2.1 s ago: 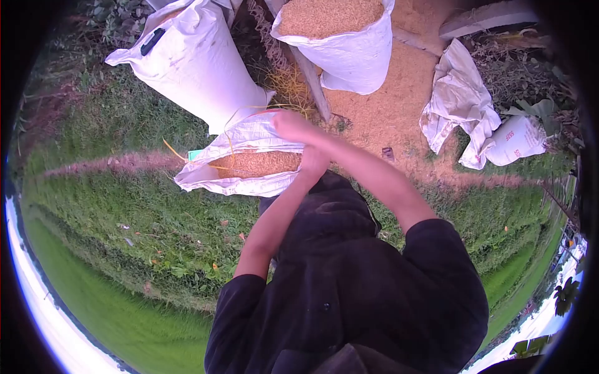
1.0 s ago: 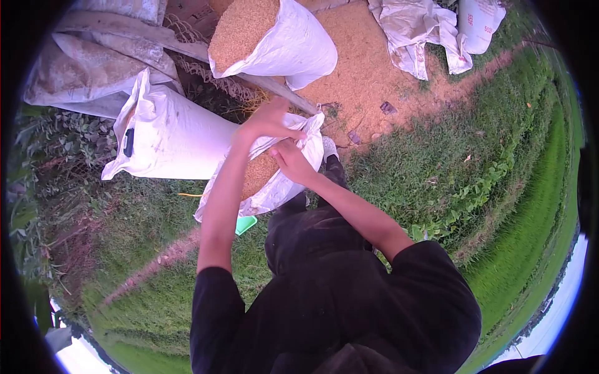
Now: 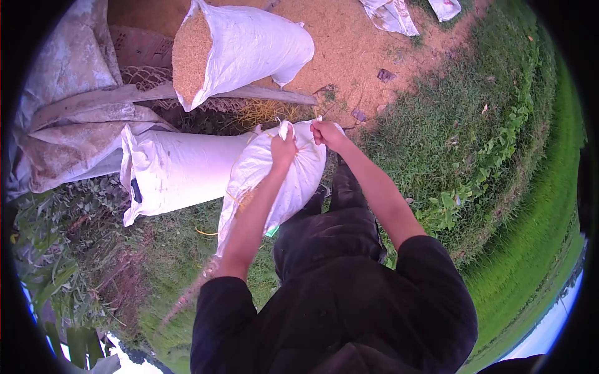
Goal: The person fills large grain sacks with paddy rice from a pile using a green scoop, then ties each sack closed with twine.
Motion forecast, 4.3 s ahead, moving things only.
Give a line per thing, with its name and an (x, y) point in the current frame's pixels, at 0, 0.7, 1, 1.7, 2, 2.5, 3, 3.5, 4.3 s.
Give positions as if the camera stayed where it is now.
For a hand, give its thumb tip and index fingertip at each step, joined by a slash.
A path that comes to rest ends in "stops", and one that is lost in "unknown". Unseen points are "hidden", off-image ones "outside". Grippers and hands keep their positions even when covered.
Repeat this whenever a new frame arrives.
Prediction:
white woven sack of paddy rice: (273, 178) (257, 188) (259, 187) (248, 187) (248, 190) (249, 192) (246, 189) (246, 183) (243, 186)
yellow twine: (301, 146) (233, 159) (202, 147) (181, 152) (183, 159) (184, 164) (169, 170) (186, 163) (231, 173)
left hand: (289, 124)/(295, 139) (264, 164)/(267, 173) (297, 141)/(292, 138) (269, 154)/(259, 146) (256, 142)/(256, 146) (254, 152)/(256, 151) (271, 153)/(257, 152) (260, 156)/(259, 154) (262, 156)/(262, 150)
right hand: (313, 120)/(312, 130) (276, 137)/(280, 149) (283, 112)/(287, 122) (263, 122)/(262, 125) (267, 133)/(264, 132) (280, 107)/(280, 115) (287, 113)/(285, 118) (286, 147)/(287, 150) (276, 141)/(278, 143)

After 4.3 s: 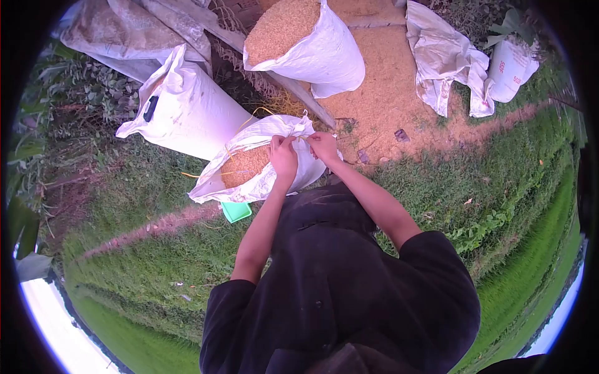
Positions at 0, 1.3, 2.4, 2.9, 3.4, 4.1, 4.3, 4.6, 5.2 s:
white woven sack of paddy rice: (258, 159) (258, 161) (254, 165) (257, 162) (253, 167) (249, 166) (244, 166) (249, 166) (251, 163)
yellow twine: (298, 137) (300, 139) (289, 136) (294, 140) (254, 104) (236, 110) (240, 111) (247, 120) (306, 132)
left hand: (291, 144)/(293, 139) (293, 145)/(299, 142) (296, 147)/(292, 146) (315, 165)/(310, 163) (302, 159)/(306, 158) (303, 171)/(306, 170) (295, 149)/(302, 149) (285, 154)/(293, 157) (289, 159)/(299, 156)
right hand: (307, 138)/(307, 141) (309, 139)/(307, 140) (299, 138)/(301, 141) (301, 136)/(303, 137) (267, 107)/(270, 116) (260, 116)/(266, 118) (264, 118)/(270, 125) (269, 118)/(274, 119) (307, 101)/(308, 105)

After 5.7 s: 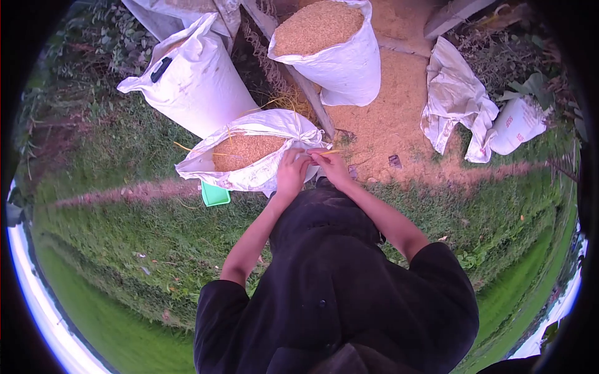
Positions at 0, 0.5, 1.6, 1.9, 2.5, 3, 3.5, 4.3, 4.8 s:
yellow twine: (320, 152) (308, 151) (289, 139) (296, 136) (303, 144) (302, 145) (295, 151) (298, 147) (249, 135)
left hand: (308, 160)/(307, 155) (300, 145)/(292, 141) (295, 148)/(292, 141) (295, 147)/(294, 146) (300, 148)/(303, 147) (297, 148)/(296, 145) (301, 141)/(295, 135) (299, 150)/(299, 142) (304, 149)/(291, 140)
right hand: (312, 158)/(307, 152) (318, 149)/(313, 152) (300, 139)/(299, 139) (300, 137)/(300, 132) (302, 149)/(303, 145) (307, 148)/(310, 147) (300, 174)/(299, 170) (311, 141)/(307, 150) (257, 121)/(263, 127)

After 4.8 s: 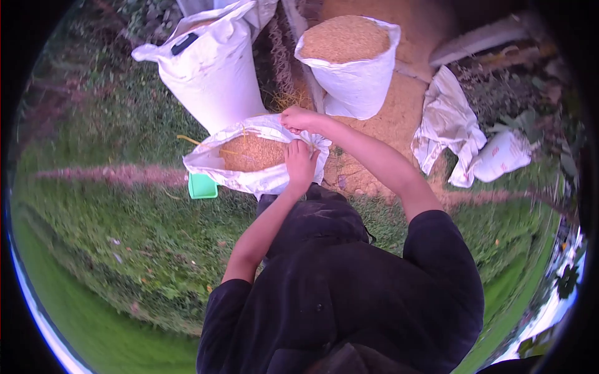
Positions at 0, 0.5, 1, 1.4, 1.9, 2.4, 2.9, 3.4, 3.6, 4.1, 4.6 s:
white woven sack of paddy rice: (256, 154) (261, 157) (261, 163) (262, 151) (267, 145) (264, 145) (265, 147) (265, 147) (265, 147) (247, 151) (257, 142)
green plastic scoop: (202, 185) (202, 185) (202, 185) (202, 185) (202, 185) (202, 185) (202, 185) (202, 185) (202, 185) (199, 181) (234, 199)
yellow twine: (267, 131) (255, 133) (244, 143) (272, 106) (216, 132) (238, 65) (203, 105) (212, 193) (209, 206) (197, 158) (182, 159)
long metal sack needle: hidden hidden hidden hidden hidden hidden (241, 171) (234, 219) (210, 180) (168, 150) (138, 126)
left hand: (318, 153)/(307, 143) (324, 158)/(325, 144) (321, 169)/(326, 154) (250, 166)/(245, 160) (198, 157)/(194, 159) (190, 153)/(190, 153) (214, 128)/(221, 130) (211, 202)/(202, 174) (205, 197)/(207, 180) (201, 141)/(205, 138) (159, 130)/(163, 124)
right hand: (277, 119)/(283, 125) (280, 128)/(283, 126) (338, 94)/(340, 94) (300, 109)/(305, 105) (242, 144)/(245, 139) (243, 90)/(242, 91) (225, 141)/(224, 136) (210, 187)/(212, 173) (210, 186)/(217, 177) (224, 186)/(234, 181) (240, 223)/(240, 222)

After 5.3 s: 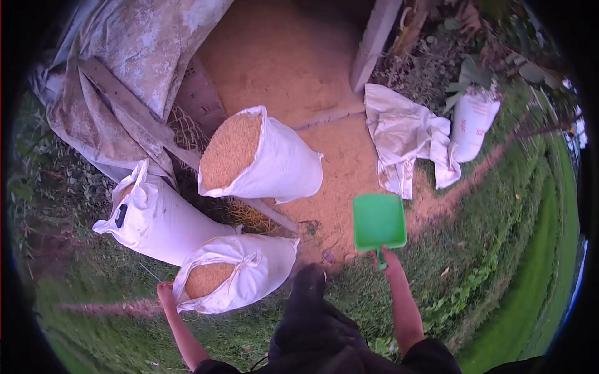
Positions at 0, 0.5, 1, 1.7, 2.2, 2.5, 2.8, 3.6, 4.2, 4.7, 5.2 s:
white woven sack of paddy rice: (234, 271) (240, 279) (193, 301) (231, 305) (227, 263) (228, 257) (228, 257) (228, 257) (227, 257) (229, 262) (222, 262)
green plastic scoop: (379, 223) (316, 121) (264, 95) (289, 85) (308, 111) (294, 203) (289, 275) (198, 303) (191, 312) (190, 299) (188, 299)
yellow twine: (192, 266) hidden hidden hidden (159, 270) (176, 240) (185, 216) (190, 195) (175, 201) stops
long metal sack needle: (150, 272) (164, 277) hidden hidden (127, 275) hidden hidden hidden hidden hidden hidden
left hand: (163, 283)/(165, 282) (179, 290)/(179, 293) (185, 291)/(185, 298) (184, 301)/(183, 304) (142, 282)/(142, 278) (144, 250)/(144, 240) (122, 216)/(122, 207) (136, 194)/(138, 188) (215, 303)/(213, 293) (185, 260)/(185, 259) (178, 249)/(179, 247)
right hand: (383, 245)/(376, 247) (332, 133)/(328, 137) (266, 98)/(265, 101) (307, 92)/(303, 96) (360, 121)/(352, 132) (361, 203)/(349, 212) (347, 277)/(336, 282) (256, 333)/(247, 331) (264, 335)/(257, 338) (246, 313)/(245, 317) (239, 312)/(241, 319)

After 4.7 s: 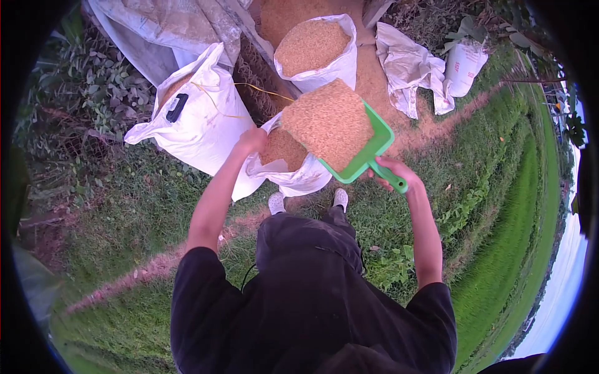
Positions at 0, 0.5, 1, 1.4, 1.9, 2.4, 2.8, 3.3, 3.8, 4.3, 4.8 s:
white woven sack of paddy rice: (288, 159) (283, 159) (288, 158) (291, 167) (289, 164) (305, 164) (314, 167) (313, 159) (309, 154) (304, 150) (306, 159)
green plastic scoop: (342, 138) (327, 149) (333, 145) (335, 146) (329, 130) (324, 115) (316, 114) (295, 120) (292, 119) (288, 117) (309, 112)
left hand: (261, 148)/(262, 146) (258, 132)/(258, 131) (258, 130)/(259, 124) (264, 136)/(264, 130) (282, 182)/(279, 173) (316, 192)/(314, 188) (331, 185)/(328, 184) (314, 182)/(315, 177) (311, 177)/(312, 171) (317, 171)/(316, 170) (343, 178)/(334, 171)
right hand: (378, 157)/(372, 167) (365, 164)/(361, 176) (369, 160)/(367, 169) (376, 155)/(377, 164) (368, 131)/(371, 143) (359, 101)/(367, 105) (343, 86)/(346, 85) (308, 89)/(309, 83) (313, 93)/(307, 85) (326, 102)/(318, 95) (350, 101)/(344, 94)

